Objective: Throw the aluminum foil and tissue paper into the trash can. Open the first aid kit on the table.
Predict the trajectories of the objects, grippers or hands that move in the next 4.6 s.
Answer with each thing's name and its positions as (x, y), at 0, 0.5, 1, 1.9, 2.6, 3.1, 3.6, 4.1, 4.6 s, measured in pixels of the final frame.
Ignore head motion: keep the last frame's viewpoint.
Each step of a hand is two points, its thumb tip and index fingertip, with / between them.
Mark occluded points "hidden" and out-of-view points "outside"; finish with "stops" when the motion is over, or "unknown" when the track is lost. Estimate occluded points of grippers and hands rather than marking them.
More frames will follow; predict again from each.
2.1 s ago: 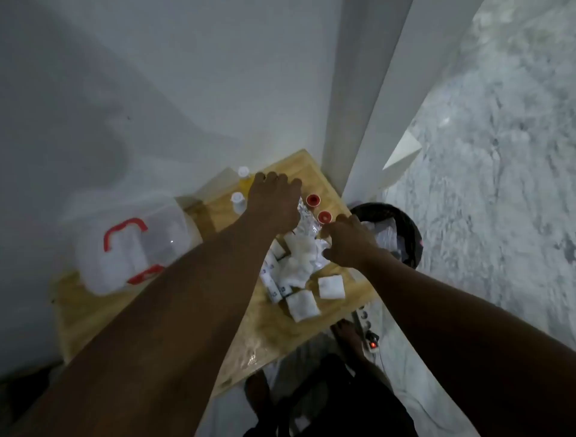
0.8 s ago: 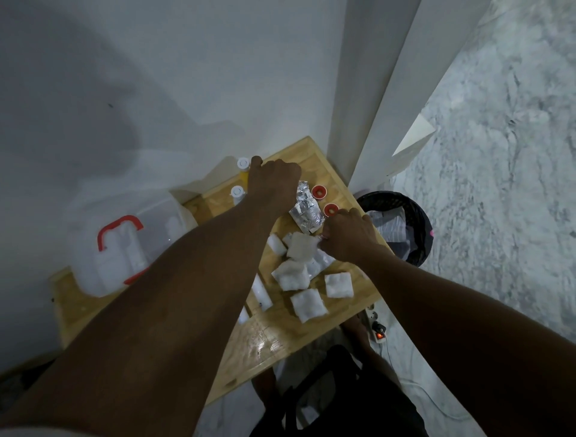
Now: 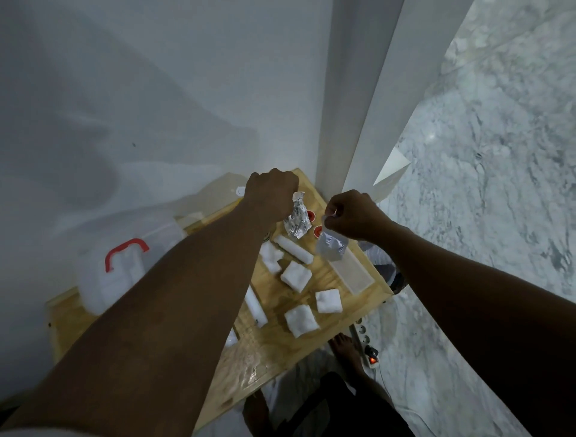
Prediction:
crumpled aluminum foil: (298, 216) (359, 186) (405, 232) hidden (395, 259) hidden hidden hidden hidden
thin translucent tissue sheet: (331, 243) (394, 205) (419, 247) (391, 260) (410, 258) hidden hidden hidden hidden
first aid kit box with red handle: (128, 263) (128, 263) (128, 263) (128, 263) (128, 263) (128, 263) (128, 263) (143, 274) (128, 373)
left hand: (286, 197)/(292, 189) (347, 166)/(351, 162) (394, 226)/(390, 224) (376, 249)/(376, 248) (404, 208)/(396, 202) (296, 162)/(289, 161) (93, 277)/(81, 269) (79, 291)/(71, 290) (32, 425)/(18, 405)
right hand: (325, 219)/(326, 218) (398, 184)/(399, 186) (423, 239)/(423, 242) (402, 258)/(401, 262) (418, 212)/(416, 214) (324, 158)/(319, 163) (168, 243)/(180, 226) (160, 254)/(173, 238) (155, 365)/(171, 350)

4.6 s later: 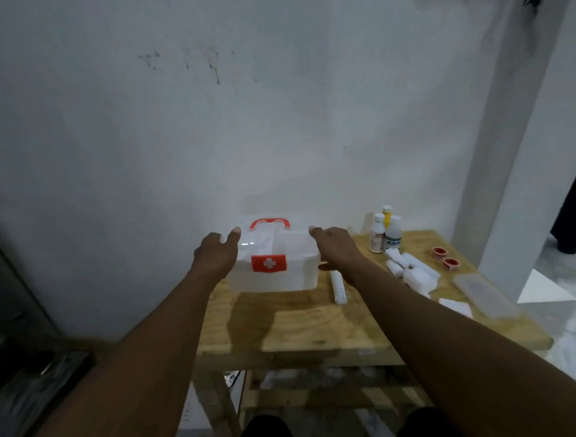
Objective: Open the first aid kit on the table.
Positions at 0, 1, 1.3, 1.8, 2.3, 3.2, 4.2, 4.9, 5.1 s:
first aid kit box with red handle: (273, 257) (333, 276) (335, 275) (332, 271) (339, 270) (339, 271) (335, 272) (331, 274) (334, 277)
left hand: (235, 225)/(218, 234) (303, 248)/(283, 257) (313, 263)/(289, 259) (328, 301)/(309, 266) (329, 295)/(297, 258) (324, 284)/(300, 241) (323, 291)/(300, 248) (320, 295)/(311, 249) (321, 279)/(296, 242)
right hand: (313, 227)/(314, 244) (378, 248)/(378, 257) (384, 244)/(386, 260) (371, 253)/(386, 283) (356, 261)/(356, 283) (396, 242)/(394, 249) (351, 288)/(375, 249) (356, 246)/(362, 246) (356, 235)/(360, 234)

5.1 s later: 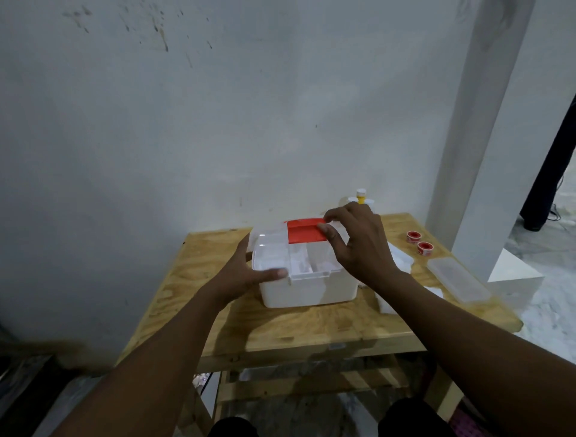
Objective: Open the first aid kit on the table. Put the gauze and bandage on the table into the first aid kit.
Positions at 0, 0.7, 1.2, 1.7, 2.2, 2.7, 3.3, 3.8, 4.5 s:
flat clear plastic case: (458, 279) (458, 279) (458, 279) (458, 279) (458, 279) (441, 267) (422, 229) hidden hidden
left hand: (287, 272)/(262, 231) (265, 202)/(265, 218) (261, 209)/(264, 228) (259, 234)/(263, 253) (265, 257)/(274, 260) (268, 251)/(275, 254) (265, 253)/(276, 259) (259, 253)/(271, 265) (253, 252)/(265, 265)
right hand: (324, 223)/(328, 221) (354, 171)/(348, 187) (351, 203)/(346, 196) (333, 224)/(338, 227) (364, 246)/(354, 252) (452, 287)/(461, 278) (426, 225)/(429, 214) (330, 256)/(334, 250) (319, 275)/(323, 278)

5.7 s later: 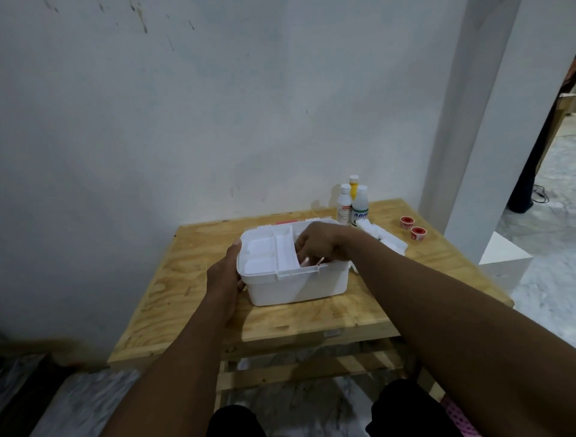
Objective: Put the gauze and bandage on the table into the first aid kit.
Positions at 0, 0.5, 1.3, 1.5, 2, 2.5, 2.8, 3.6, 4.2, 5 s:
small white bandage roll: hidden hidden (365, 225) (366, 224) (366, 224) (289, 244) (283, 256) stops
left hand: (239, 242)/(249, 255) (238, 247)/(243, 258) (236, 241)/(250, 256) (236, 241)/(250, 257) (236, 242)/(250, 260) (236, 243)/(249, 259) (235, 242)/(249, 260) (236, 242)/(246, 260) (238, 233)/(238, 243) (389, 278)/(385, 265)
right hand: (304, 257)/(296, 256) (362, 234)/(358, 238) (363, 239)/(371, 235) (367, 242)/(372, 237) (363, 233)/(372, 225) (283, 236)/(282, 233) (280, 253)/(282, 251) (278, 254)/(284, 249) (346, 210)/(343, 212) (389, 253)/(411, 251)

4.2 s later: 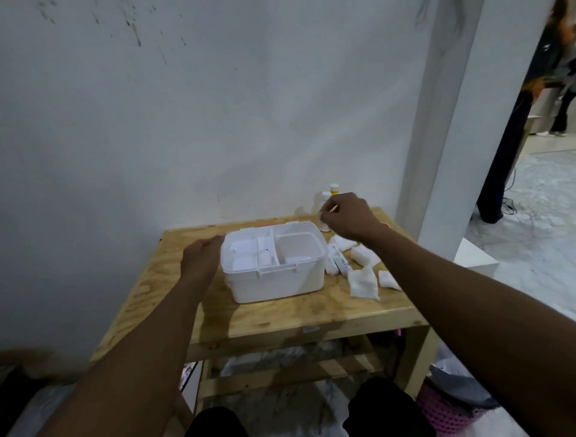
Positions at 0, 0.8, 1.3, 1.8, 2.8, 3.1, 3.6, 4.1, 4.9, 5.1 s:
white gauze pad: (363, 283) (369, 286) (373, 280) (259, 206) (237, 239) (239, 242) hidden hidden (232, 243) (232, 243)
white gauze pad: (389, 280) (389, 280) (389, 280) (389, 280) (389, 280) (389, 280) (389, 280) (389, 280) (395, 268) (393, 257)
white gauze pad: (364, 256) (367, 253) (372, 236) (311, 195) (238, 262) (238, 262) (242, 259) stops
left hand: (224, 235)/(223, 244) (364, 277)/(360, 266) (373, 273)/(368, 266) (260, 206)/(251, 200) (242, 233)/(232, 237) (244, 240)/(228, 235) (274, 214)/(264, 207) (338, 229)/(330, 224) (349, 241)/(343, 238) (343, 235)/(342, 229)
right hand: (324, 214)/(322, 216) (365, 255)/(385, 254) (382, 239)/(387, 244) (318, 199)/(322, 196) (249, 258)/(247, 263) (247, 254)/(244, 258) (319, 209)/(317, 218) (374, 267)/(377, 265) (388, 259)/(387, 258) (391, 250)/(390, 253)

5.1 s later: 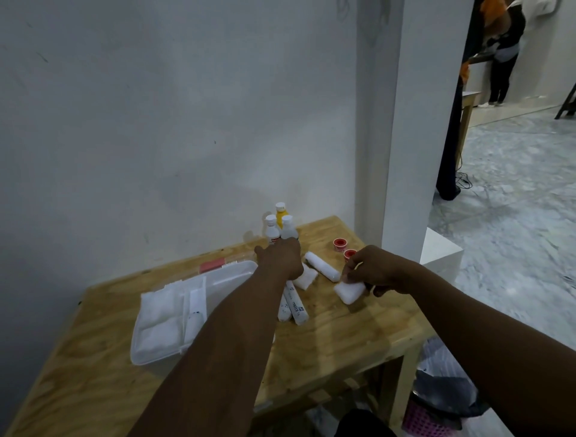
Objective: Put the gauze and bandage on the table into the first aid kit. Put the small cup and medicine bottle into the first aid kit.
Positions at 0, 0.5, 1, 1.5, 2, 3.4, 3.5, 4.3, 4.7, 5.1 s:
white gauze pad: (350, 291) (289, 246) (149, 331) (146, 346) (148, 346) (159, 333) stops
white gauze pad: (305, 277) (256, 220) (157, 285) (165, 298) (166, 299) (160, 304) stops
small red and white cup: (340, 244) hidden hidden hidden hidden (341, 245) (341, 244) (250, 213) (177, 259) (189, 268)
small red and white cup: (350, 254) hidden hidden hidden hidden (351, 255) (352, 255) (282, 236) (186, 293) (192, 305)
left hand: (295, 264)/(293, 257) (244, 215)/(252, 205) (151, 278)/(148, 268) (158, 302)/(158, 298) (157, 302)/(161, 301) (338, 247)/(337, 238) (340, 248)/(337, 244) (255, 212)/(246, 215) (178, 262)/(173, 260) (190, 272)/(187, 267)
right hand: (347, 278)/(347, 282) (300, 241)/(299, 230) (167, 317)/(164, 310) (161, 332)/(154, 336) (163, 330)/(154, 335) (351, 260)/(348, 255) (352, 258)/(350, 255) (278, 238)/(282, 239) (176, 300)/(180, 293) (189, 304)/(184, 300)

